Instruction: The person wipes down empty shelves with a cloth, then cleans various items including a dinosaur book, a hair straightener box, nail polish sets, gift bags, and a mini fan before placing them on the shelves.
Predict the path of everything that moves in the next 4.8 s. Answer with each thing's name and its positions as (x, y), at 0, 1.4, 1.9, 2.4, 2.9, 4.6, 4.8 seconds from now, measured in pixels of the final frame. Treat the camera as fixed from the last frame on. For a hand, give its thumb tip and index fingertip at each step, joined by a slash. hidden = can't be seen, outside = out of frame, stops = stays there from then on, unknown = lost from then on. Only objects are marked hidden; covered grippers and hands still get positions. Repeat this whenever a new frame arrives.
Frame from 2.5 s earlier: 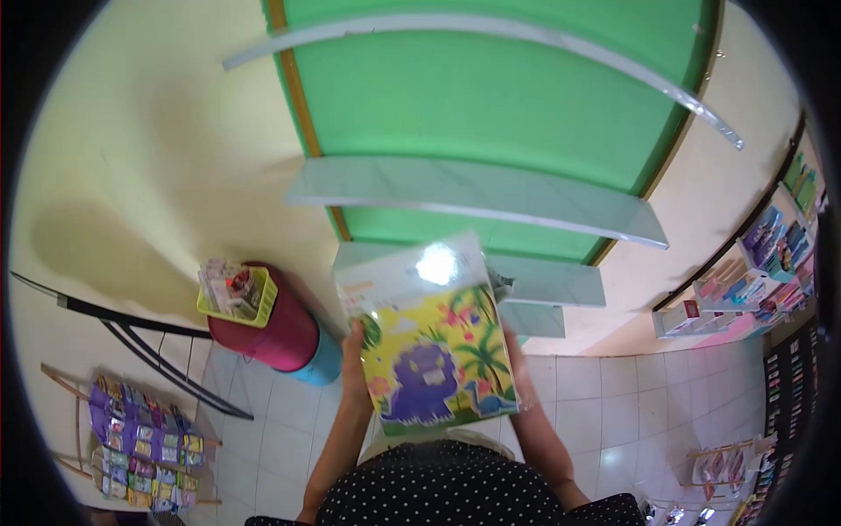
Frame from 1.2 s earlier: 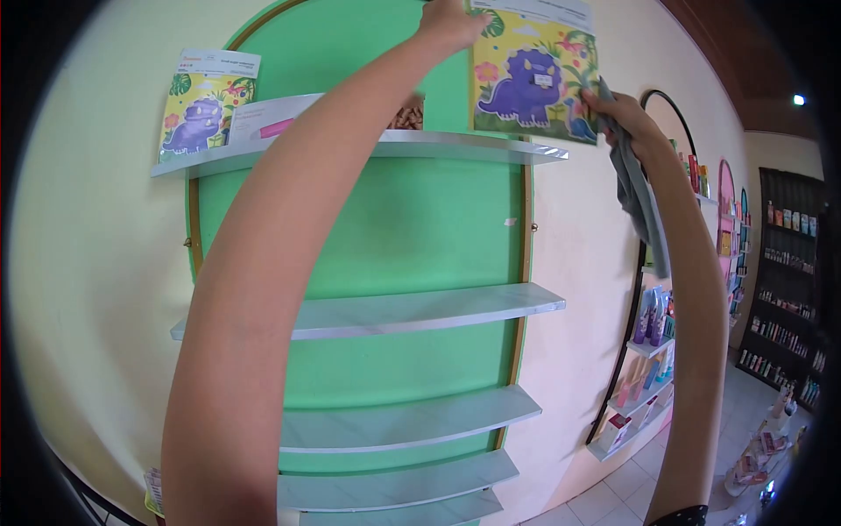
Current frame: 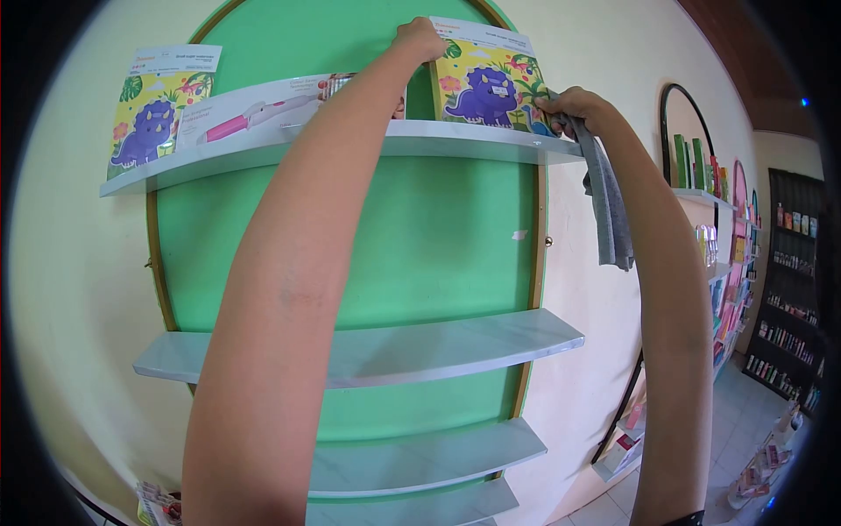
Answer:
grey cleaning cloth: (605, 191) (617, 250) (204, 285) (373, 236) (232, 181) hidden outside
left hand: (450, 53)/(429, 40) (373, 33)/(352, 4) (259, 402)/(256, 330) (118, 268)/(110, 225) (116, 207)/(123, 166) unknown
right hand: (530, 100)/(550, 117) (551, 123)/(555, 118) (180, 225)/(172, 194) (381, 243)/(379, 217) (242, 168)/(233, 156) unknown

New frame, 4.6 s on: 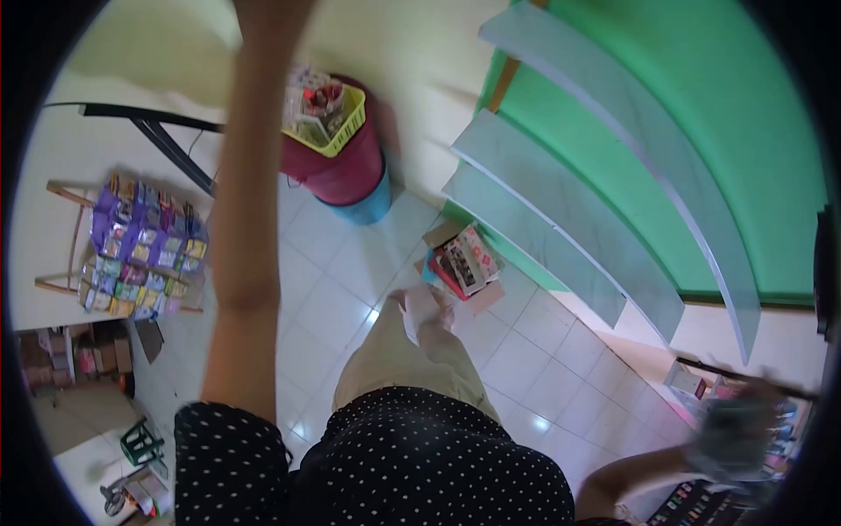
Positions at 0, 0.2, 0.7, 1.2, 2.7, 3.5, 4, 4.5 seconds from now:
grey cleaning cloth: hidden (508, 350) (472, 318) (472, 289) (489, 207) (596, 215) hidden hidden
white nail polish set box: (465, 262) (465, 262) (465, 262) (461, 262) (550, 213) (521, 220) (496, 239) (473, 229)

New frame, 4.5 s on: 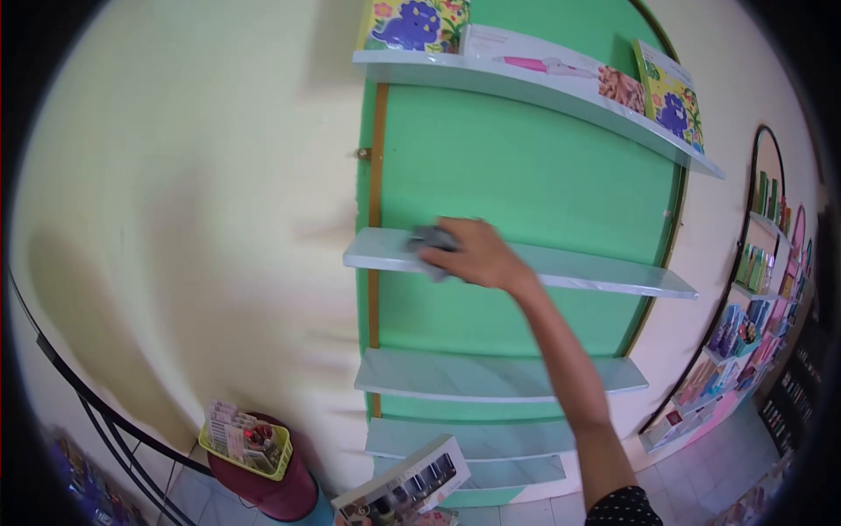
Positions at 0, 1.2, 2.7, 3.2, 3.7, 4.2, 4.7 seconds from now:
grey cleaning cloth: (432, 247) (454, 460) (500, 232) (605, 314) outside outside outside
white nail polish set box: (405, 487) (428, 511) (408, 207) (418, 225) stops
left hand: (339, 499)/(323, 476) outside/(414, 496) (361, 210)/(352, 181) (332, 214)/(325, 191) outside outside outside
right hand: (436, 255)/(447, 246) (462, 476)/(459, 463) (474, 224)/(483, 198) (575, 283)/(577, 265) outside outside outside/(400, 525)

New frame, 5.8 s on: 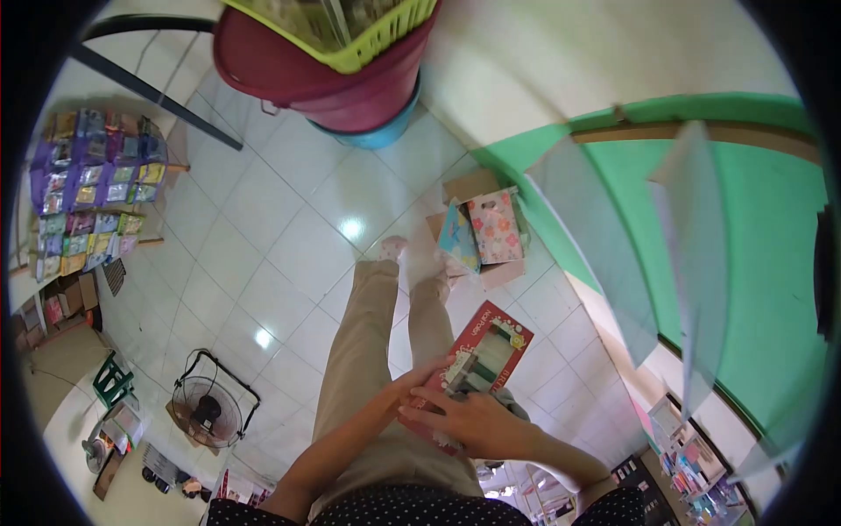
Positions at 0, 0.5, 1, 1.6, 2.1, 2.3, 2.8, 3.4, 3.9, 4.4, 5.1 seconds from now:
grey cleaning cloth: (473, 388) outside outside hidden hidden hidden hidden hidden (490, 315) (506, 254) (527, 435)
red nail polish set box: (473, 368) (608, 480) outside hidden hidden hidden hidden hidden hidden hidden hidden
pink floral gift bag: (495, 227) (495, 227) (495, 227) (495, 227) (495, 227) (495, 227) (495, 227) (495, 227) (495, 227) (494, 226) (514, 374)
left hand: (450, 353)/(469, 363) (523, 476)/(558, 433) outside/(695, 488) unknown
right hand: (450, 443)/(410, 410) outside outside unknown

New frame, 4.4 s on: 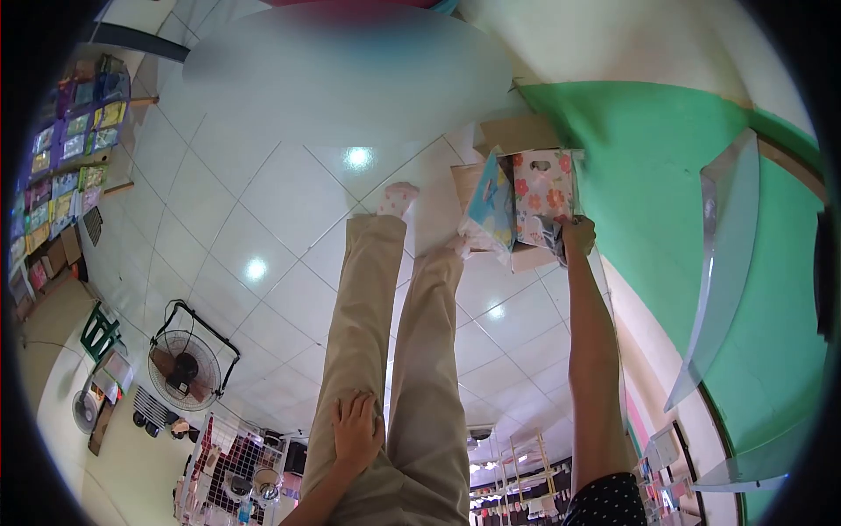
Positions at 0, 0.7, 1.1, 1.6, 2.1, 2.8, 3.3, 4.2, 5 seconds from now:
grey cleaning cloth: (553, 237) outside hidden hidden hidden hidden hidden (475, 228) (450, 379)
pink floral gift bag: (544, 195) (563, 494) hidden hidden hidden hidden hidden hidden hidden
blue and grey-striped gift bag pack: (490, 204) (490, 204) (490, 204) (490, 204) (490, 204) (490, 204) (490, 204) (496, 196) (455, 286)
left hand: (378, 420)/(372, 398) outside/(518, 497) unknown
right hand: (557, 219)/(575, 218) (570, 522)/(567, 494) unknown

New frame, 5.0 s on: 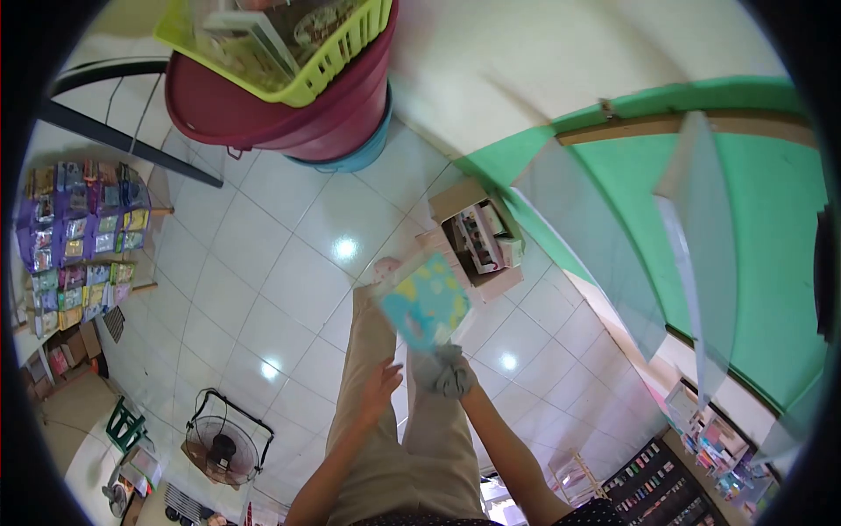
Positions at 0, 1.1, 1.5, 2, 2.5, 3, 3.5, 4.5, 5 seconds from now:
grey cleaning cloth: (443, 372) (679, 511) (675, 500) (675, 519) outside (688, 515) (758, 452) (767, 421) (735, 468)
blue and grey-striped gift bag pack: (424, 302) (653, 489) (674, 504) (707, 519) (713, 504) (746, 495) hidden hidden hidden
left hand: (399, 376)/(393, 361) (613, 524)/(625, 498) outside/(682, 509) outside outside/(675, 503) (732, 520)/(745, 494) unknown
right hand: (432, 353)/(435, 353) outside (683, 496)/(690, 487) (690, 509)/(702, 508) (665, 523)/outside (708, 507)/(721, 502) (771, 452)/(776, 442) (781, 424)/(784, 411) (749, 472)/(757, 464)

